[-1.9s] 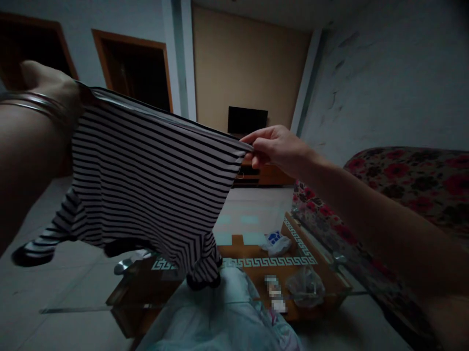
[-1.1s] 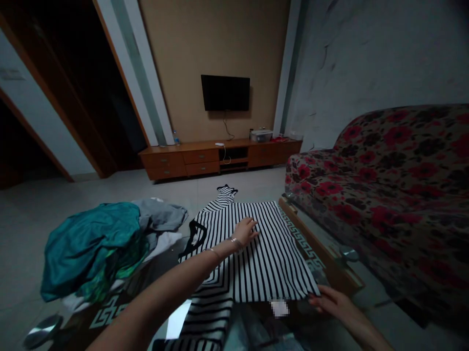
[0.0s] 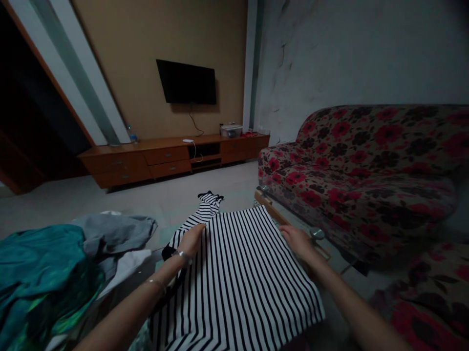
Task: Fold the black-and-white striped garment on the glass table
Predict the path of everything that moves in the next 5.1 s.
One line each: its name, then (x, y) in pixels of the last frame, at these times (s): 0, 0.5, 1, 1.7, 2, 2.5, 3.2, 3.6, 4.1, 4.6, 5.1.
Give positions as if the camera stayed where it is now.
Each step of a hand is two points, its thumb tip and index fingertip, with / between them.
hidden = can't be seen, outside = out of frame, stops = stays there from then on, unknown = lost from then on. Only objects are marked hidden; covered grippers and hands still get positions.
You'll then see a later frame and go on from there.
black-and-white striped shirt: (231, 273) (214, 249) stops
left hand: (200, 234)/(207, 228) (196, 212)/(191, 207) (204, 214)/(204, 208) (209, 247)/(209, 233) (220, 271)/(222, 252) (217, 296)/(222, 274) (213, 335)/(225, 308) (214, 331)/(223, 305) (215, 338)/(223, 313) (200, 223)/(199, 217) (193, 222)/(190, 213)
right hand: (285, 233)/(279, 231) (239, 206)/(239, 202) (220, 207)/(220, 202) (252, 218)/(252, 214) (234, 248)/(234, 235) (260, 268)/(256, 253) (236, 261)/(234, 250) (244, 228)/(245, 219) (247, 216)/(247, 213) (239, 208)/(240, 203) (237, 209)/(239, 202)

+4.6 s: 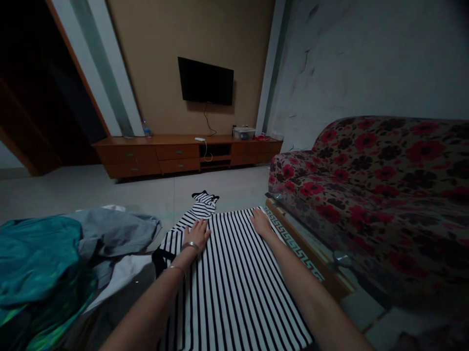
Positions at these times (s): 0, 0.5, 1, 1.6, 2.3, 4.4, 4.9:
black-and-white striped shirt: (227, 273) (227, 273) (227, 273) (224, 317) outside (201, 334) (202, 331)
left hand: (208, 229)/(208, 221) (201, 227)/(198, 216) outside/(170, 328) outside unknown
right hand: (252, 216)/(253, 211) (250, 217)/(252, 209) (302, 284)/(295, 270) outside outside (190, 248)/(188, 248) (218, 251)/(220, 244)

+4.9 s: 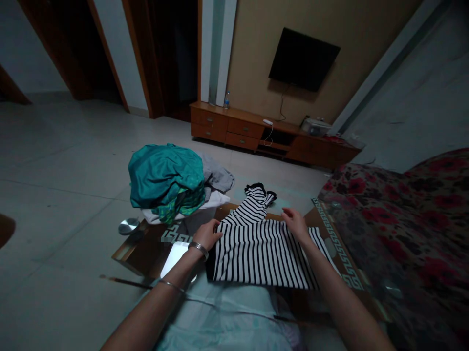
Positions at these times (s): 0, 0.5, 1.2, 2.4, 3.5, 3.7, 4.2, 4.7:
black-and-white striped shirt: (260, 251) (267, 250) (271, 257) (268, 285) (245, 281) (244, 276) (258, 274) (258, 271)
left hand: (219, 233)/(219, 227) (218, 228)/(217, 231) (209, 262)/(209, 243) (204, 272)/(200, 253) (194, 264)/(194, 264) (185, 256)/(183, 246) (235, 263)/(232, 240) (249, 258)/(245, 237)
right hand: (283, 212)/(282, 209) (335, 279)/(338, 280) (339, 287)/(341, 276) (258, 248)/(247, 244) (220, 236)/(221, 232) (221, 225)/(219, 225) (265, 234)/(264, 225) (273, 200)/(273, 197)

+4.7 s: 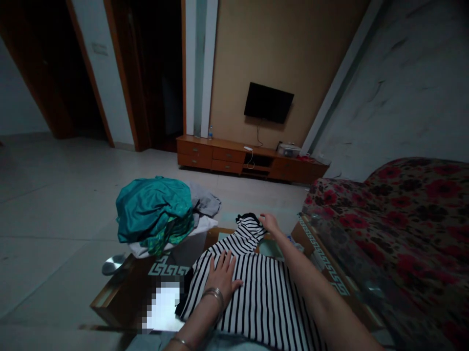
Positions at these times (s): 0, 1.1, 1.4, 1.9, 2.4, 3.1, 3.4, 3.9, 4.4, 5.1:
black-and-white striped shirt: (253, 292) (253, 283) (261, 287) (262, 284) (261, 286) (256, 281) (258, 285) (259, 289) (264, 290) (260, 292)
left hand: (242, 278)/(236, 258) (239, 271)/(246, 258) (242, 274)/(246, 260) (236, 280)/(237, 277) unknown
right hand: (259, 218)/(259, 216) (250, 206)/(250, 203) (255, 232)/(251, 230) (276, 306)/(271, 303) (287, 289)/(277, 291) (256, 259)/(251, 243) (259, 260)/(254, 244) (280, 291)/(270, 282) (285, 297)/(268, 278) (266, 258)/(258, 254)

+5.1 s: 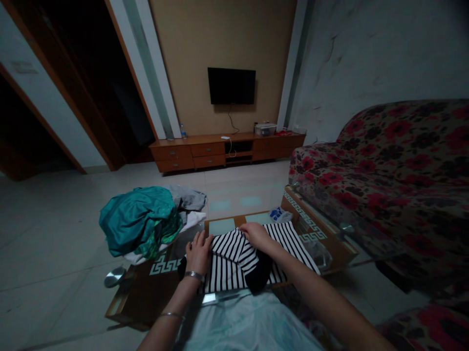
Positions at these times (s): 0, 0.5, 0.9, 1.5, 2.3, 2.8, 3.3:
left hand: (205, 250)/(213, 237) (192, 247)/(197, 249) (208, 247)/(213, 248) (209, 252)/(219, 248) (229, 270)/(249, 257) (229, 270)/(251, 260) (238, 249)/(246, 241)
right hand: (247, 231)/(240, 230) (242, 233)/(235, 223) (237, 223)/(235, 224) (237, 226)/(235, 227) (260, 246)/(253, 233) (258, 253)/(251, 243) (296, 245)/(305, 246)

